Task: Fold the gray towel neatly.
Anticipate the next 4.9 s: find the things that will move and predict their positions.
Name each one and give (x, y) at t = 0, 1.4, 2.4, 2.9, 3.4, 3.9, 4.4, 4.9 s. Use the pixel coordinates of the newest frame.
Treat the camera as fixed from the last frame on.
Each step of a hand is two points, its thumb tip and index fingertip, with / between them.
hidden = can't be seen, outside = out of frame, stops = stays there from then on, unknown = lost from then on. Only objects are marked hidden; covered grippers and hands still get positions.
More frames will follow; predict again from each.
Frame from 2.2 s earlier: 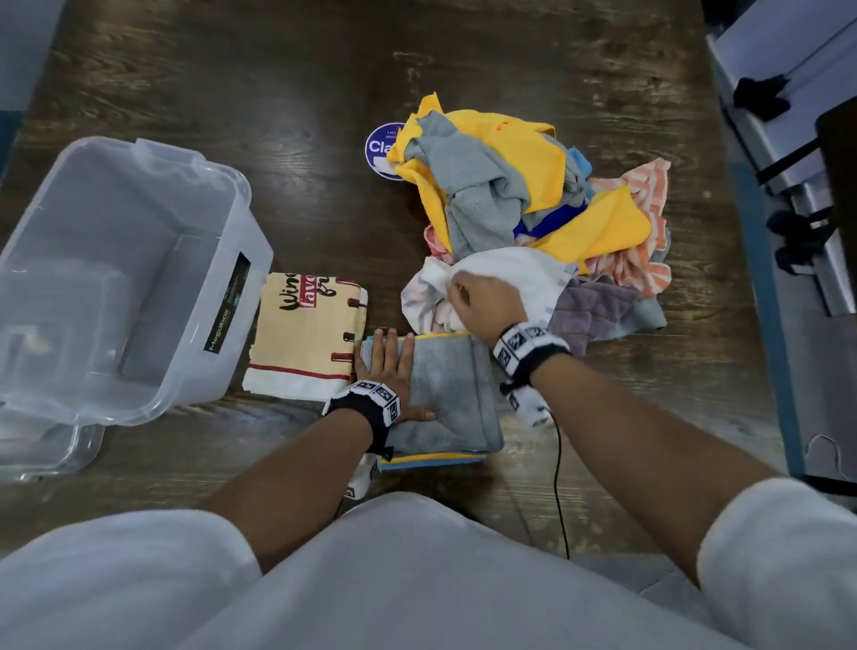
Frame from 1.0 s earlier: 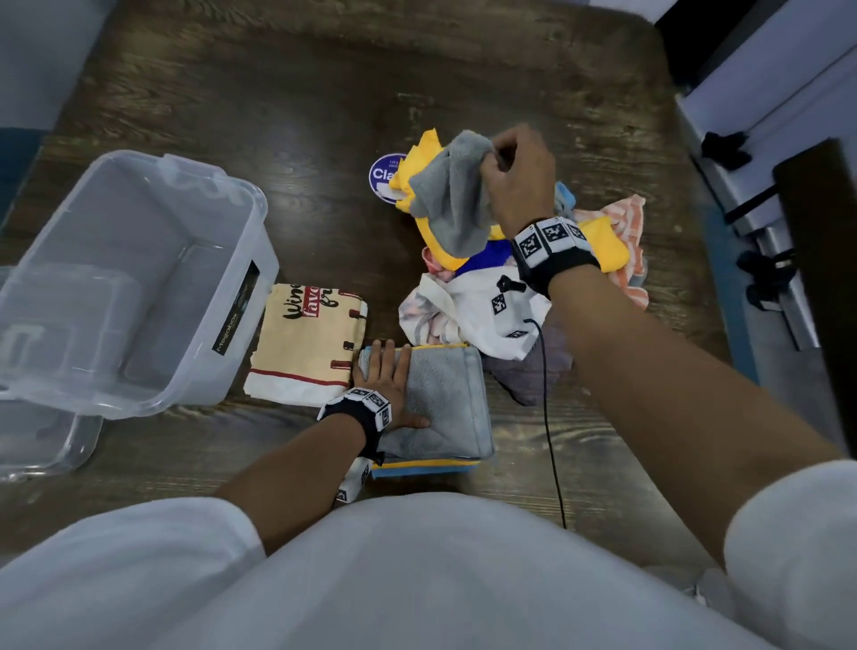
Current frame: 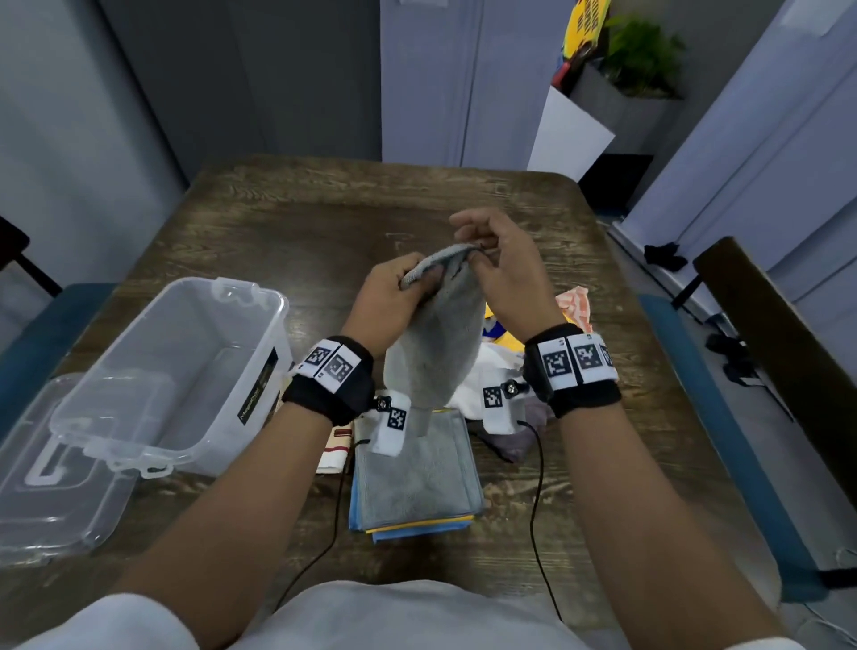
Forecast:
gray towel: (439, 335) (415, 334) (439, 341) (437, 348) (430, 362) (417, 287) (409, 301) (454, 290)
left hand: (436, 271)/(431, 289) (355, 256)/(346, 253) (433, 269)/(437, 272) (423, 272)/(425, 256) (403, 259)/(402, 263) (344, 182)/(345, 190) (308, 189)/(319, 189) (411, 295)/(417, 284)
right hand: (476, 260)/(455, 224) (542, 291)/(525, 286) (465, 318)/(449, 278) (458, 323)/(424, 285) (463, 317)/(426, 292) (493, 238)/(467, 235) (466, 228)/(446, 216) (497, 213)/(474, 203)

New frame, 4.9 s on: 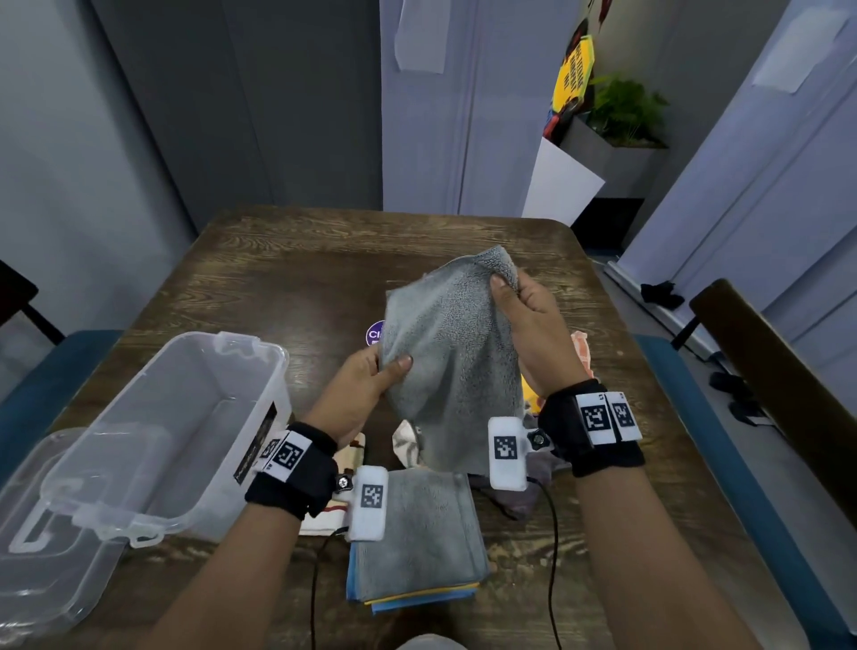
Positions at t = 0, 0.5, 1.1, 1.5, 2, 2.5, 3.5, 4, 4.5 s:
gray towel: (453, 355) (417, 423) (433, 413) (439, 390) (442, 370) (430, 352) (440, 339) (451, 349) (455, 338)
left hand: (410, 358)/(417, 345) (383, 334)/(398, 342) (399, 389)/(403, 368) (398, 360)/(403, 333) (375, 356)/(389, 359) (347, 342)/(375, 343) (376, 311)/(383, 299) (391, 304)/(399, 310) (408, 319)/(404, 311)
right hand: (493, 280)/(471, 271) (446, 391)/(434, 371) (473, 390)/(460, 369) (482, 344)/(473, 329) (504, 367)/(488, 359) (513, 325)/(499, 329) (507, 299)/(491, 287) (506, 306)/(506, 258) (523, 297)/(510, 285)

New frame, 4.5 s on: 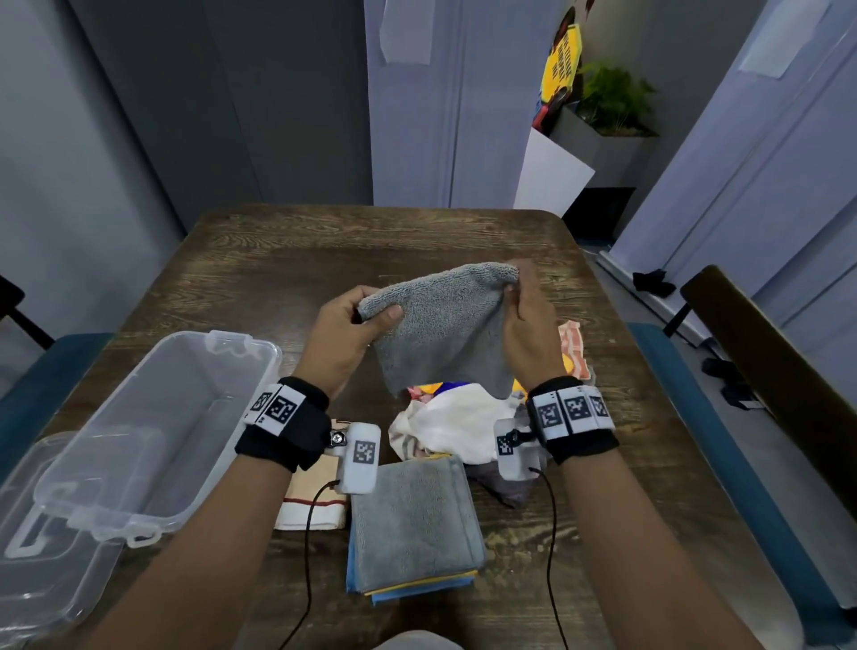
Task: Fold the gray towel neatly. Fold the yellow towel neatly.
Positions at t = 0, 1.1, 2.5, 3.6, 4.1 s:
gray towel: (445, 328) (417, 505) (414, 523) stops
left hand: (398, 311)/(393, 303) (374, 457)/(368, 458) (430, 514)/(406, 469) (443, 512)/(415, 456) (441, 512)/(415, 454)
right hand: (512, 286)/(499, 274) (470, 470)/(458, 451) (435, 492)/(432, 462) (426, 397)/(426, 384) (420, 394)/(422, 388)

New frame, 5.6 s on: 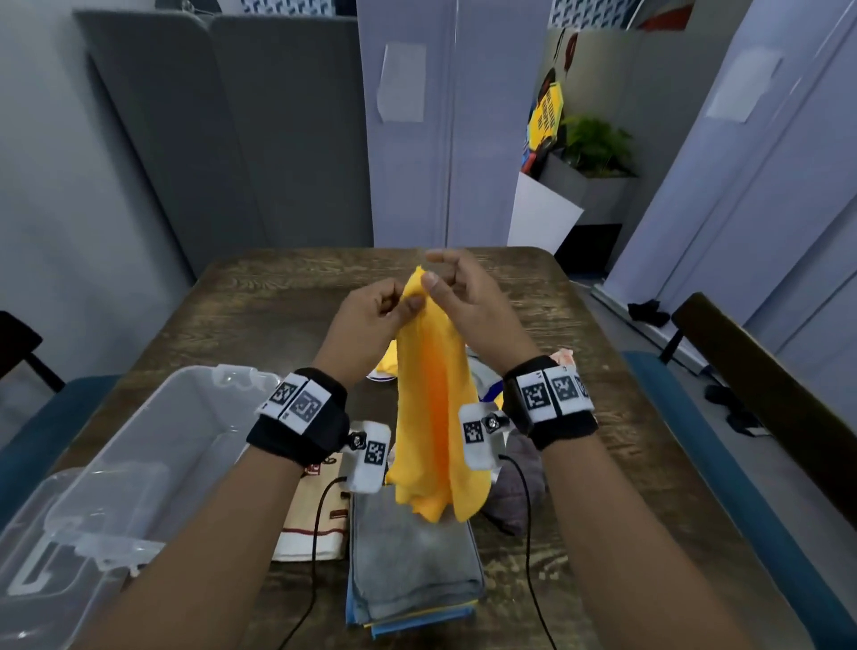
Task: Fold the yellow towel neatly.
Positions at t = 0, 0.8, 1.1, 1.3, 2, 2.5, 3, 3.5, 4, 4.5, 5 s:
yellow towel: (434, 402) (440, 371) (413, 373) (428, 365) (425, 414) (424, 393) (400, 393) (402, 388) (422, 349) (425, 389) (422, 405)
left hand: (421, 294)/(418, 309) (346, 370)/(344, 376) (280, 314)/(289, 320) (297, 283)/(320, 290) (423, 309)/(430, 305) (419, 315)/(417, 312) (416, 314)/(410, 309) (361, 303)/(355, 300) (350, 266)/(341, 268) (347, 293)/(343, 280) (437, 320)/(428, 330)
right hand: (428, 277)/(424, 259) (539, 245)/(530, 242) (566, 292)/(556, 287) (572, 301)/(562, 297) (440, 307)/(438, 310) (440, 313)/(456, 319) (408, 352)/(410, 351) (442, 353)/(464, 374) (469, 290)/(484, 282) (469, 291)/(469, 291) (453, 311)/(445, 324)

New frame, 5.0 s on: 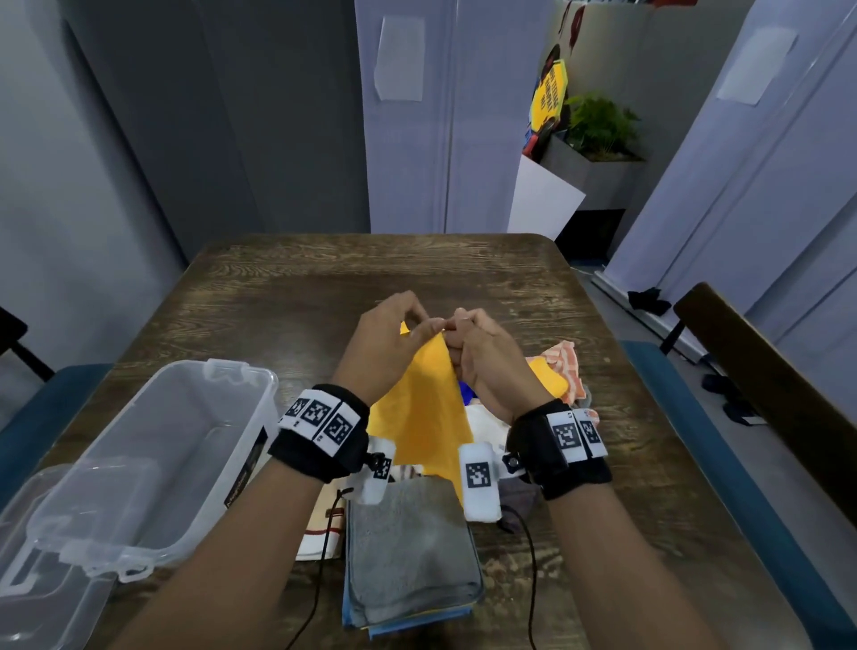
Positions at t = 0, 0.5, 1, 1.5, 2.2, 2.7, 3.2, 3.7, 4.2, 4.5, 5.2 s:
yellow towel: (422, 409) (408, 377) (373, 372) (404, 433) (446, 413) (416, 399) (414, 418) (414, 429) (412, 436) (408, 506) (413, 542)
left hand: (439, 321)/(429, 331) (394, 234)/(379, 252) (325, 191)/(310, 213) (406, 358)/(396, 363) (439, 440)/(447, 413) (383, 339)/(396, 337) (364, 371)/(361, 353) (379, 354)/(380, 371) (367, 381)/(363, 385) (364, 453)/(344, 455) (367, 491)/(342, 506)
right hand: (456, 311)/(447, 324) (425, 385)/(425, 364) (445, 438)/(448, 435) (422, 442)/(415, 434) (456, 423)/(432, 413) (462, 391)/(454, 389) (434, 370)/(426, 372) (430, 420)/(439, 411) (467, 374)/(466, 372) (452, 442)/(453, 437) (448, 480)/(460, 495)

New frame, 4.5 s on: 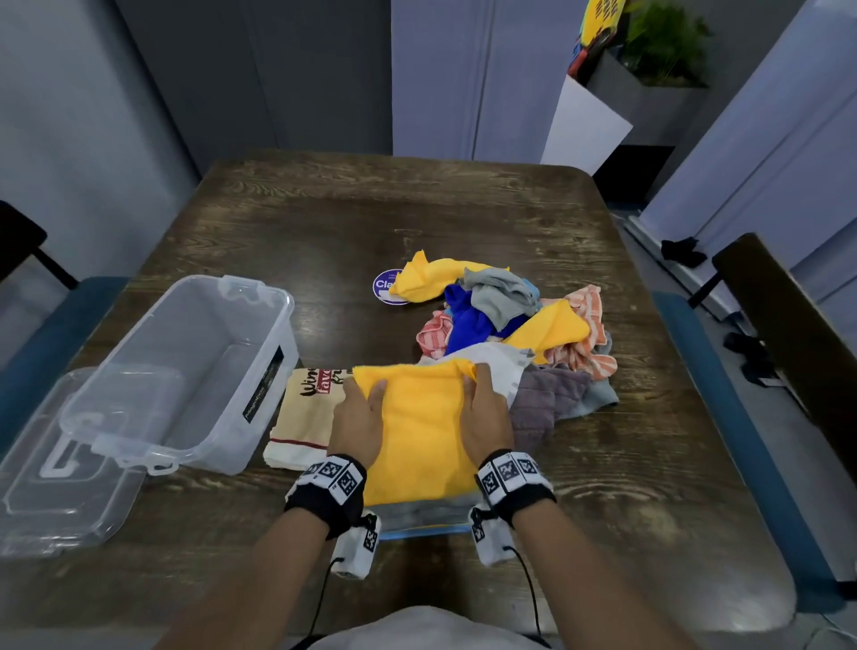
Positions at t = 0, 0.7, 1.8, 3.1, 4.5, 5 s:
yellow towel: (419, 432) (420, 464) (419, 470) stops
yellow towel: (549, 330) (549, 330) (549, 330) (552, 323) (455, 308) (465, 346)
left hand: (378, 378)/(358, 379) (379, 415)/(354, 426) (429, 450)/(414, 419) (453, 420)/(429, 404) (458, 253)/(436, 200) (429, 268)/(427, 262)
right hand: (468, 374)/(468, 370) (459, 411)/(470, 426) (465, 431)/(470, 444) (523, 335)/(540, 337) (482, 200)/(474, 204) (510, 259)/(506, 266)

